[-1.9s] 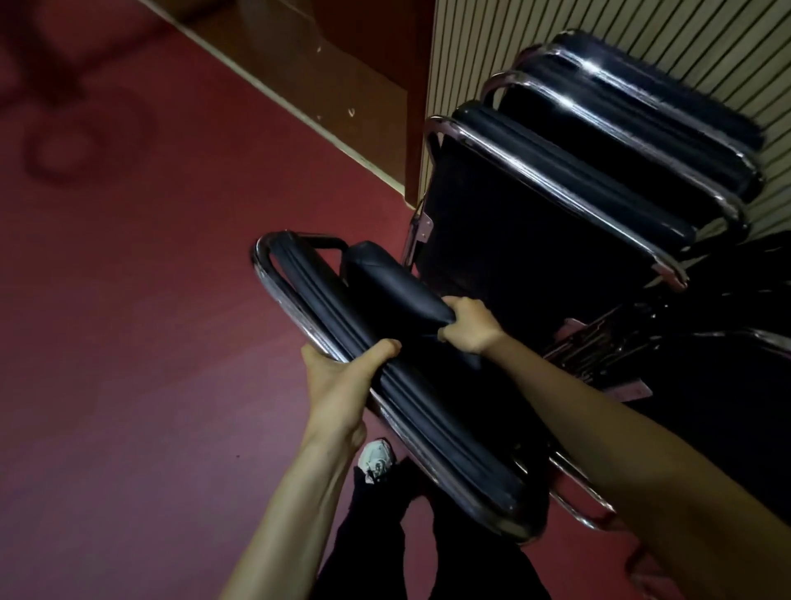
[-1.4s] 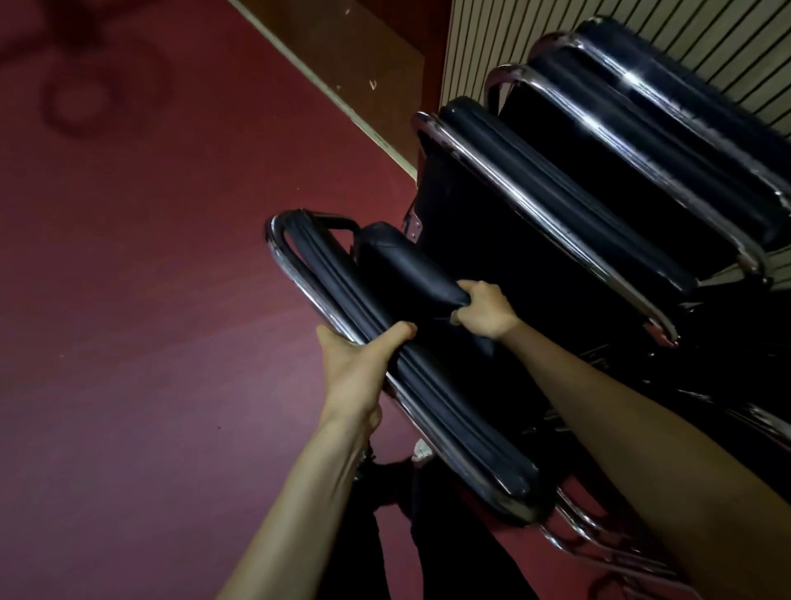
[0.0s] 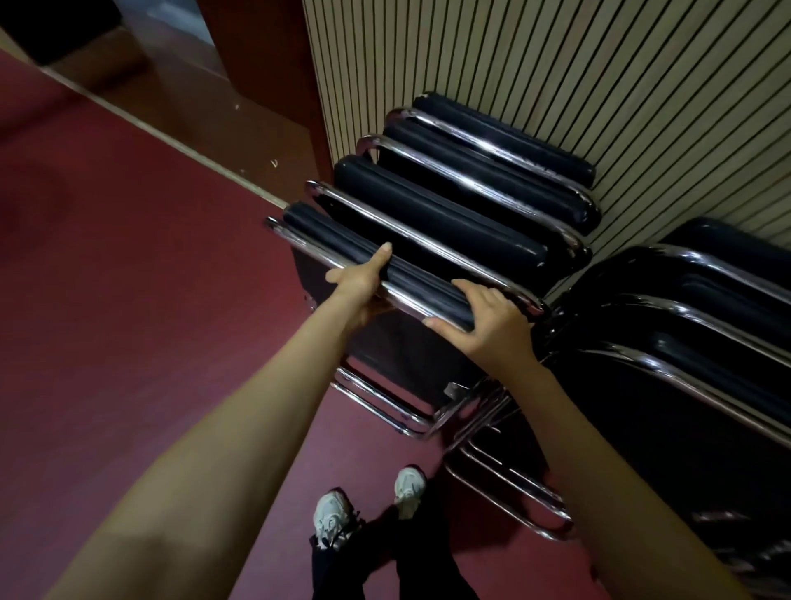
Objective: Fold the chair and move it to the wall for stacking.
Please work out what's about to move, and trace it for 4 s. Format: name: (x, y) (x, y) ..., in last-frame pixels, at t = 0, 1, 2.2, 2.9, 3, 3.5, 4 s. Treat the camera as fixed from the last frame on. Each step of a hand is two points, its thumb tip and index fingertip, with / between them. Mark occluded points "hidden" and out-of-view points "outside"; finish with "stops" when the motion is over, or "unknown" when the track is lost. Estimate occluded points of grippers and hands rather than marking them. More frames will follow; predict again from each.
black folding chair with chrome frame: (393, 312) (395, 322) (349, 402) hidden hidden hidden hidden
left hand: (392, 243)/(357, 272) (357, 283)/(363, 283) (99, 541)/(102, 502) unknown
right hand: (426, 319)/(455, 287) (446, 350)/(456, 294) (213, 462)/(214, 384) unknown

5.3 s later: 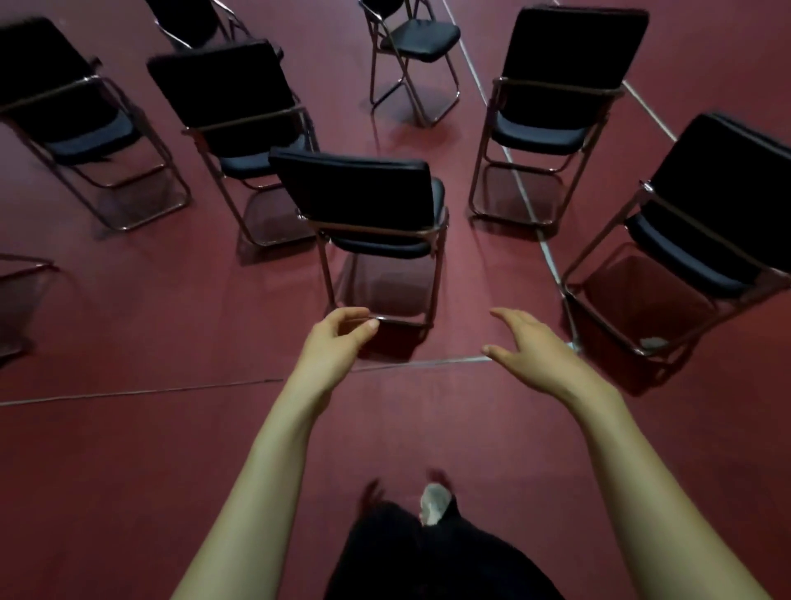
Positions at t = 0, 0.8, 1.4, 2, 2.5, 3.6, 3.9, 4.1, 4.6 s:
black folding chair with chrome frame: (373, 225) (373, 225) (373, 225) (390, 213) (381, 191) (348, 202) (350, 208) (353, 214) (342, 182)
left hand: (375, 323)/(374, 312) (364, 84)/(362, 85) (391, 153)/(388, 153) (394, 179)/(386, 188) (386, 162)/(378, 173) (360, 171)/(349, 182) (357, 176)/(347, 190) (354, 182)/(345, 196) (334, 155)/(329, 161)
right hand: (484, 348)/(492, 309) (393, 110)/(407, 108) (413, 156)/(421, 161) (408, 178)/(419, 189) (401, 162)/(414, 174) (370, 175)/(392, 184) (367, 185)/(388, 190) (361, 193)/(383, 196) (357, 194)/(380, 193)

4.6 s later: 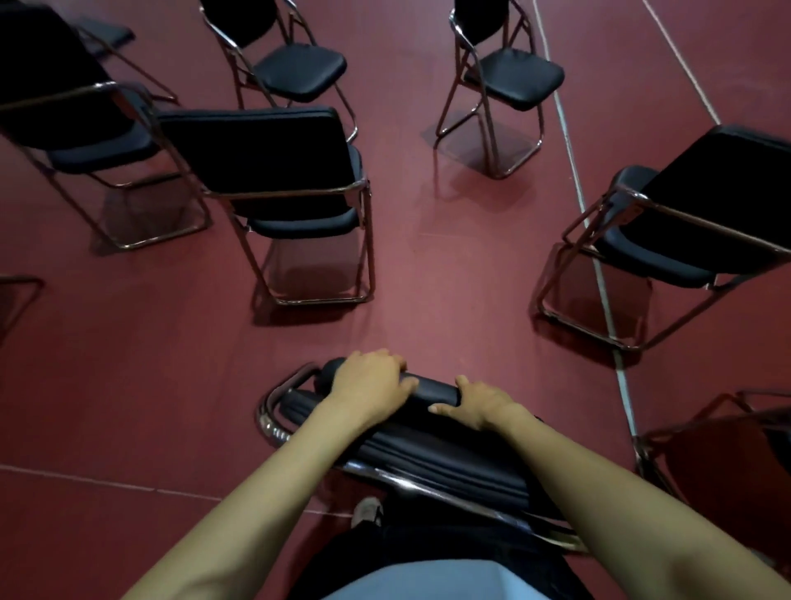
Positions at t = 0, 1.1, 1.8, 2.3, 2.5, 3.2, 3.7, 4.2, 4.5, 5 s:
black folding chair with chrome frame: (420, 445) (415, 517) outside hidden hidden hidden hidden hidden hidden hidden
left hand: (412, 373)/(399, 364) outside unknown
right hand: (430, 408)/(460, 390) (431, 514)/(415, 495) unknown

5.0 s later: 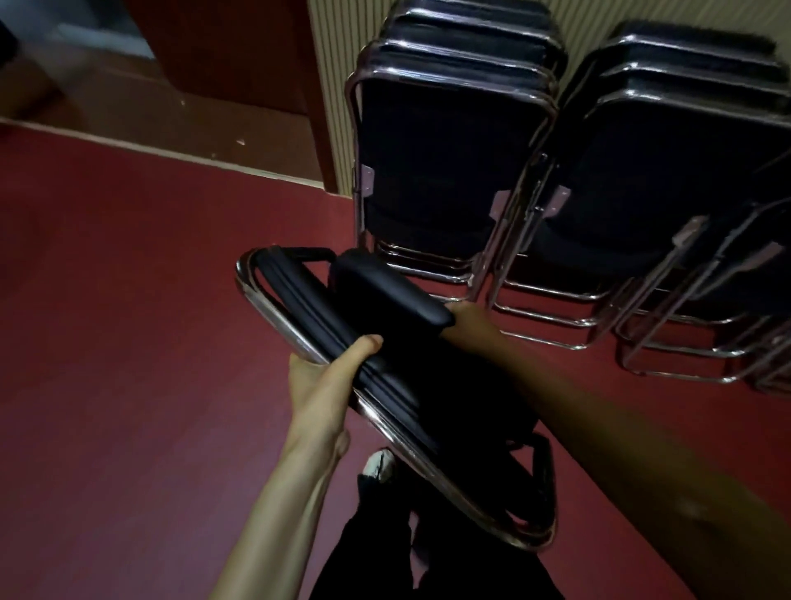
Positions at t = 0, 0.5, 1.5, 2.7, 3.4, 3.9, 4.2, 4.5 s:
black folding chair with chrome frame: (402, 377) (435, 258) (462, 166) (459, 122) (445, 134) (444, 132) (444, 135) (454, 143)
left hand: (378, 341)/(366, 335) (411, 232)/(391, 242) (430, 143)/(438, 161) (425, 85)/(430, 111) (413, 100)/(418, 114) (404, 96)/(408, 114) (406, 98)/(410, 113) (417, 124)/(424, 120)
right hand: (441, 332)/(437, 329) (439, 244)/(434, 242) (469, 170)/(463, 176) (484, 141)/(490, 110) (481, 147)/(481, 120) (472, 147)/(476, 120) (470, 153)/(473, 109) (482, 160)/(484, 107)

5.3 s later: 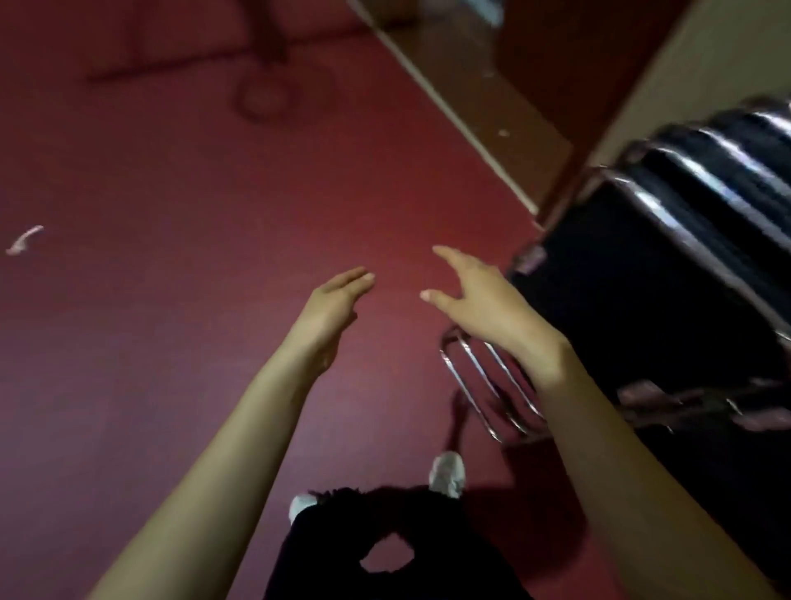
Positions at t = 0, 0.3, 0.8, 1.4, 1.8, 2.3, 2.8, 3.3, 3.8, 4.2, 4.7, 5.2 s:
left hand: (374, 277)/(372, 265) outside outside unknown
right hand: (423, 292)/(433, 242) outside outside unknown

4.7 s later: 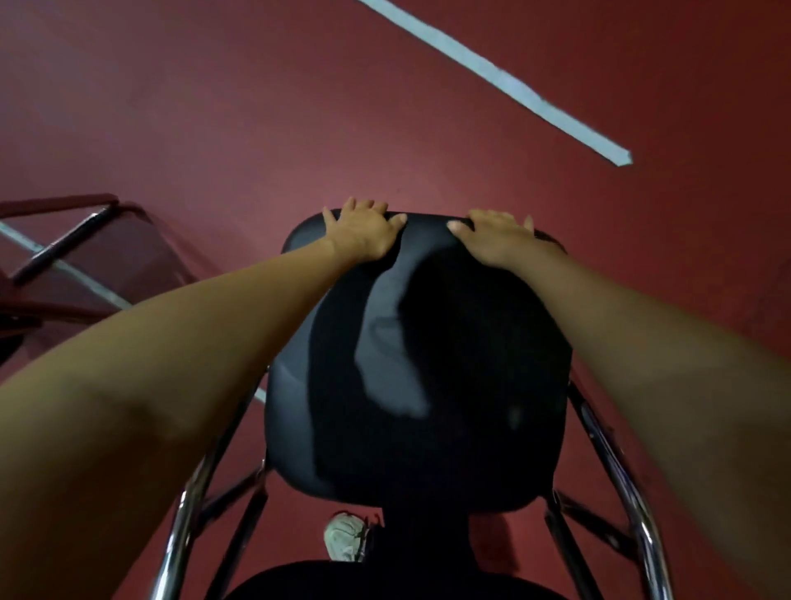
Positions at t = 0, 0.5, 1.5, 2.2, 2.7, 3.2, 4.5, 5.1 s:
black folding chair with chrome frame: (420, 384) (420, 401) outside outside outside outside outside outside
left hand: (401, 214)/(379, 208) (394, 215)/(368, 230) outside outside outside unknown
right hand: (451, 222)/(471, 219) (445, 226)/(474, 231) outside outside outside outside outside unknown

